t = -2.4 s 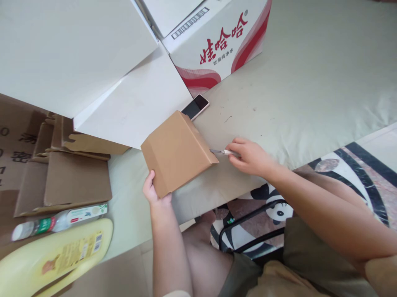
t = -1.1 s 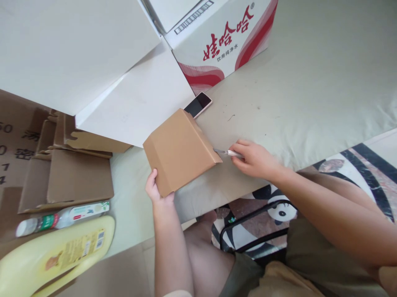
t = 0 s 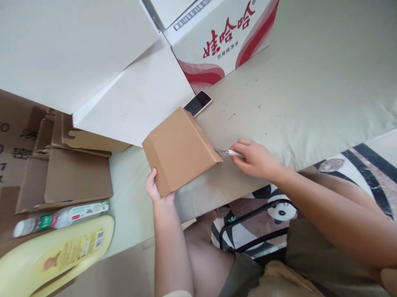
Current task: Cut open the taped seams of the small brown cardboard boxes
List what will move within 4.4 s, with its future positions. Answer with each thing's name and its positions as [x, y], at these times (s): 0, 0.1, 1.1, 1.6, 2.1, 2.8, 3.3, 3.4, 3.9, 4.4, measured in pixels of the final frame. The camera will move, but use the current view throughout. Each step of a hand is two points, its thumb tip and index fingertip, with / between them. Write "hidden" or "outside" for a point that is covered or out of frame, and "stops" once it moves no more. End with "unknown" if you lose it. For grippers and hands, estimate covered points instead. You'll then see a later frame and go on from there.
white utility knife: [232, 153] [232, 152] [232, 152] [232, 153] [232, 153] [233, 153] [241, 145] [241, 145] [230, 154] [228, 161]
left hand: [155, 167]/[160, 163] [155, 167]/[160, 163] [155, 168]/[160, 164] [155, 168]/[160, 163] [155, 168]/[160, 163] [154, 169]/[158, 164] [156, 168]/[160, 165] [157, 168]/[162, 166] [157, 170]/[165, 172] [161, 173]/[166, 182]
right hand: [234, 158]/[232, 158] [234, 157]/[232, 158] [234, 157]/[232, 157] [234, 158]/[233, 158] [234, 158]/[235, 159] [234, 159]/[234, 160] [239, 151]/[242, 153] [239, 150]/[242, 154] [230, 157]/[240, 163] [225, 167]/[236, 169]

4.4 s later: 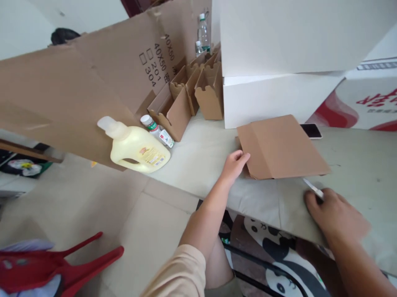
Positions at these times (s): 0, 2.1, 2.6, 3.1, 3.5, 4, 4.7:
small brown cardboard box: [280, 148] [240, 128] [247, 146] [253, 157] [256, 158] [257, 156] [254, 141]
white utility knife: [316, 191] [307, 158] [314, 172] [307, 176] [309, 173] [312, 179] [297, 184]
left hand: [252, 152]/[245, 162] [204, 146]/[209, 144] unknown
right hand: [306, 193]/[321, 204] [282, 151]/[283, 151] [315, 170]/[304, 173] [307, 180]/[303, 184] [308, 174]/[304, 179] [312, 181]/[305, 184] [292, 182]/[290, 183]

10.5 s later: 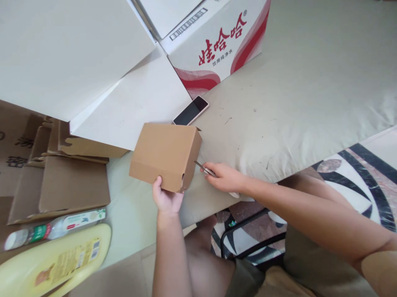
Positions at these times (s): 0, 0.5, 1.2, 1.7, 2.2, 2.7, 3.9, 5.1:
small brown cardboard box: [166, 156] [166, 155] [166, 154] [154, 163] [171, 160] [174, 159] [172, 155] [173, 148]
white utility knife: [210, 172] [210, 172] [210, 175] [213, 172] [217, 173] [222, 163] [225, 164] [229, 162]
left hand: [159, 175]/[165, 166] [160, 174]/[166, 166] [160, 173]/[165, 165] [133, 183]/[138, 175] [142, 181]/[148, 173] [146, 179]/[151, 171] [148, 177]/[154, 170] [156, 172]/[163, 168]
right hand: [207, 177]/[201, 174] [207, 177]/[201, 173] [208, 180]/[201, 177] [207, 179]/[210, 180] [210, 177]/[211, 178] [214, 166]/[205, 159] [218, 167]/[204, 153] [224, 155]/[215, 157]

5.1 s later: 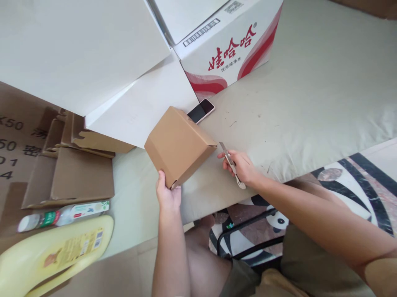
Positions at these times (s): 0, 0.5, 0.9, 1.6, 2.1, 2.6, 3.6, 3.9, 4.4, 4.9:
left hand: [162, 168]/[168, 165] [170, 164]/[176, 161] stops

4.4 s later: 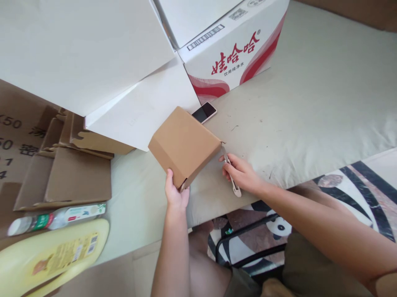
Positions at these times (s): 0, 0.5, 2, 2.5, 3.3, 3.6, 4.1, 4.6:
white utility knife: [231, 172] [231, 172] [232, 165] [231, 163] [230, 164] [230, 165] [226, 165] [226, 167]
right hand: [224, 165]/[218, 163] [224, 165]/[219, 163] [226, 161]/[227, 160] [224, 155]/[226, 156] [223, 157]/[227, 156] [223, 159]/[227, 158] [222, 164]/[224, 162] [223, 167]/[224, 166]

